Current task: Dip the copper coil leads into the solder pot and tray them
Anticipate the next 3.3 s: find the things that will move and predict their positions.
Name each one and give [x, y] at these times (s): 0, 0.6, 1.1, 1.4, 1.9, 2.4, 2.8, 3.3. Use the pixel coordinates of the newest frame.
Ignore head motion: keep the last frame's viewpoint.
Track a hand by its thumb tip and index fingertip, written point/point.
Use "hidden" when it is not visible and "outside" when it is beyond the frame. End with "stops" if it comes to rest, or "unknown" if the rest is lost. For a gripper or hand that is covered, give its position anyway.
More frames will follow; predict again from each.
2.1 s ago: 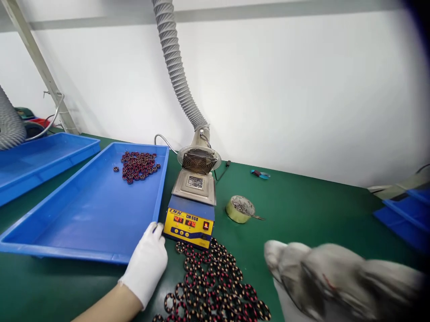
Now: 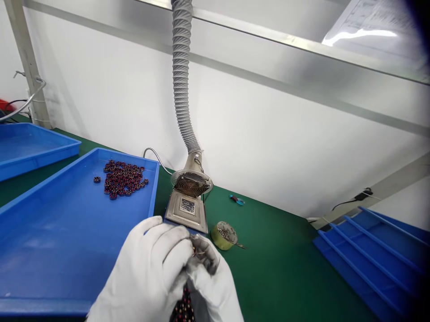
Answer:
copper-wound ring coil: [197, 252] [187, 255] [187, 259] [186, 257] [186, 259] [186, 247] [190, 258] [187, 259]
left hand: [184, 256]/[194, 248] [166, 231]/[172, 234] [182, 261]/[188, 262] [178, 263]/[189, 246] [172, 266]/[188, 258] [165, 240]/[169, 226] [159, 230]/[161, 226] [176, 243]/[175, 221]
right hand: [190, 257]/[192, 240] [193, 252]/[184, 239] [192, 241]/[182, 238] [198, 259]/[182, 242] [194, 241]/[186, 239] [177, 253]/[191, 254] [182, 260]/[187, 282] [182, 266]/[181, 280]

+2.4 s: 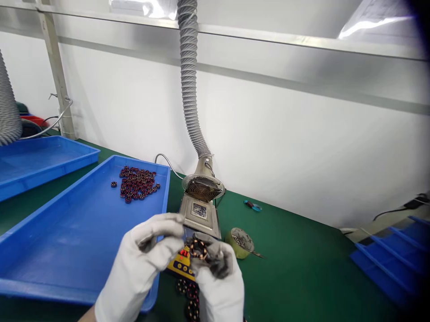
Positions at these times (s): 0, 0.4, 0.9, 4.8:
copper-wound ring coil: [198, 250] [202, 259] [199, 261] hidden
left hand: [178, 239]/[181, 227] [172, 229]/[174, 226] [188, 243]/[187, 223] unknown
right hand: [189, 255]/[203, 256] [194, 261]/[200, 281] [195, 267]/[193, 280] [208, 213]/[200, 214]

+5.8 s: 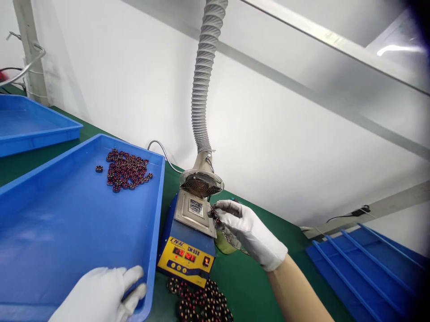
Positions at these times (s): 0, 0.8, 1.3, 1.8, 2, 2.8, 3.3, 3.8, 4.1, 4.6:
copper-wound ring coil: [215, 215] [117, 225] hidden hidden hidden hidden hidden hidden hidden hidden
copper-wound ring coil: hidden hidden hidden hidden hidden [240, 293] [238, 281] [227, 281] [227, 283] [229, 287]
left hand: [135, 284]/[140, 277] [138, 285]/[134, 286] [140, 285]/[139, 281] [171, 285]/[172, 285] [177, 283]/[181, 286] [230, 291]/[242, 272] [230, 290]/[240, 277] [217, 277]/[226, 282] [218, 285]/[236, 273] [218, 308]/[241, 279]
right hand: [216, 213]/[214, 207] [108, 221]/[112, 222] [197, 241]/[201, 226] unknown

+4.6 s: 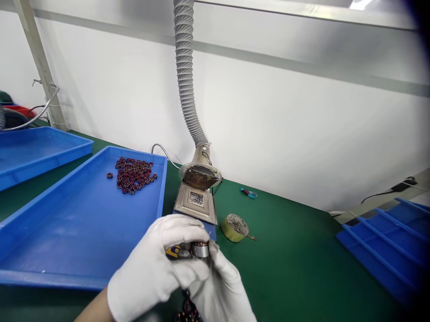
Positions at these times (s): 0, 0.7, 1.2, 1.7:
left hand: [193, 265]/[208, 240] [184, 250]/[190, 249] [180, 248]/[184, 250] [173, 229]/[171, 225]
right hand: [211, 245]/[199, 234] [211, 261]/[195, 235] [198, 250]/[208, 238] [192, 260]/[210, 271]

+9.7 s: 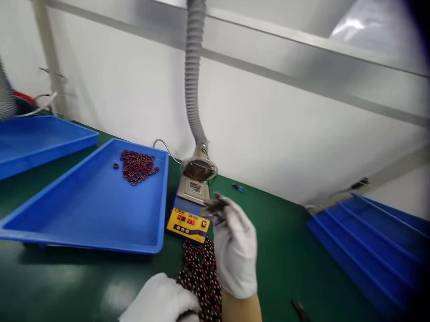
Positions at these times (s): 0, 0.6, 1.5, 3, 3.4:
right hand: [227, 209]/[221, 200] [381, 246]/[328, 227] [210, 214]/[220, 200] [211, 210]/[211, 203] [225, 208]/[216, 203]

